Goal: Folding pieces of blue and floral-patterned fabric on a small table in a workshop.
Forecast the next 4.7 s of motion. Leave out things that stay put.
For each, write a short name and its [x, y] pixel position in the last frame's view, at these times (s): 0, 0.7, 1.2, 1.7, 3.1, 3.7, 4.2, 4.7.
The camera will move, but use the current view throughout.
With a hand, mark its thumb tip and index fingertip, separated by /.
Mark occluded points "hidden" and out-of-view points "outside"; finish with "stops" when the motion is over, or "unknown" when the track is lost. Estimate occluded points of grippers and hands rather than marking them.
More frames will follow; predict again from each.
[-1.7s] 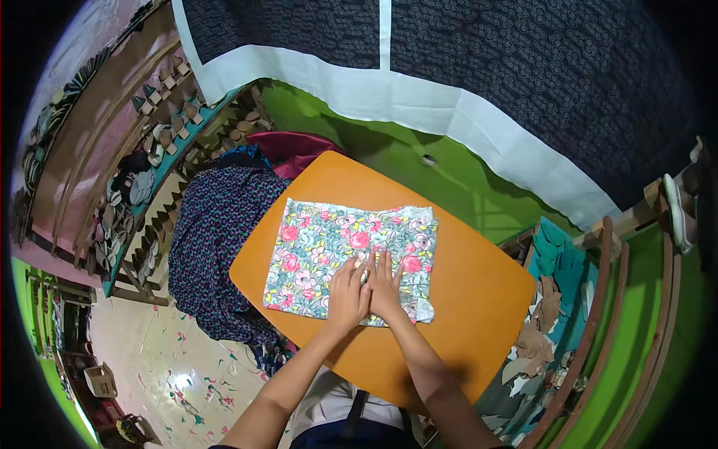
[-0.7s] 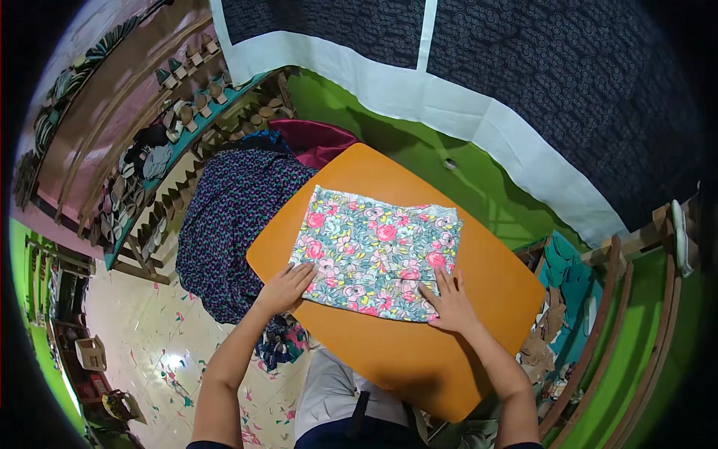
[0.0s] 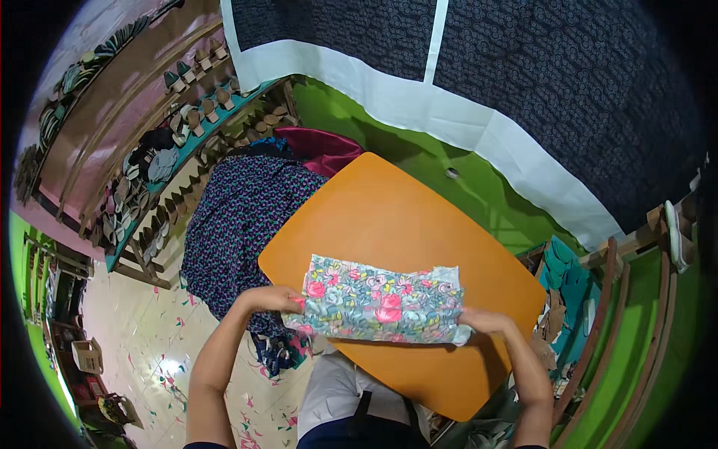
floral-patterned fabric: [383, 302] [393, 282] [391, 288] [391, 289] [396, 264] [388, 272] [383, 283] [375, 292]
left hand: [304, 311]/[305, 311] [331, 252]/[319, 235] [360, 283]/[357, 260] [332, 270]/[306, 252] [357, 219]/[361, 208] [355, 227]/[359, 222] [331, 271]/[338, 253] [347, 256]/[357, 239]
right hand: [456, 317]/[448, 319] [462, 263]/[464, 261] [442, 280]/[449, 265] [449, 282]/[475, 277] [450, 246]/[460, 228] [441, 255]/[439, 246] [439, 294]/[429, 284] [415, 340]/[410, 329]

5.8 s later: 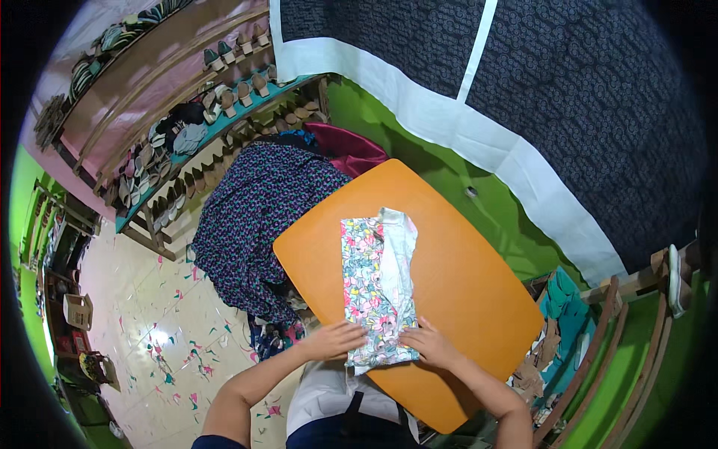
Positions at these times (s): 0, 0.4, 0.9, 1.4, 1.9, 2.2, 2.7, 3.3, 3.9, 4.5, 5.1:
floral-patterned fabric: [378, 290] [375, 305] [373, 300] [374, 276] [375, 276] [374, 275] [373, 273] [371, 273] [371, 274] [378, 289] [385, 295]
left hand: [348, 351]/[367, 338] [352, 347]/[376, 343] [354, 339]/[366, 325] [352, 262]/[346, 254] [344, 261]/[342, 250] [340, 282]/[342, 273] [346, 257]/[341, 247] [356, 256]/[350, 240] [370, 270]/[369, 248] [357, 273]/[358, 271] [380, 271]/[393, 268]
right hand: [415, 347]/[402, 340] [409, 361]/[394, 352] [394, 344]/[385, 321] [395, 283]/[398, 278] [429, 274]/[438, 274] [407, 271]/[405, 266] [402, 264]/[399, 263] [390, 265]/[403, 250] [390, 267]/[398, 250] [395, 306]/[400, 296] [383, 321]/[393, 322]

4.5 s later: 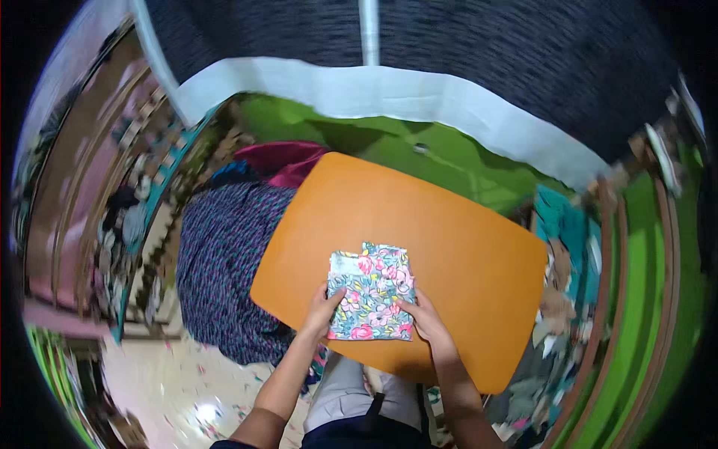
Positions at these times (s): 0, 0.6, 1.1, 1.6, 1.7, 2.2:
floral-patterned fabric: [371, 294] [382, 295] [398, 301] [436, 308] [441, 311] [440, 316]
left hand: [343, 289]/[344, 285] [365, 274]/[376, 264] [394, 275]/[402, 274] [449, 285]/[451, 278] [455, 288]/[458, 280] [438, 311]/[456, 309]
right hand: [396, 303]/[396, 289] [392, 321]/[403, 316] [395, 331]/[415, 336] [425, 335]/[440, 341] [431, 338]/[446, 343] [436, 316]/[454, 323]

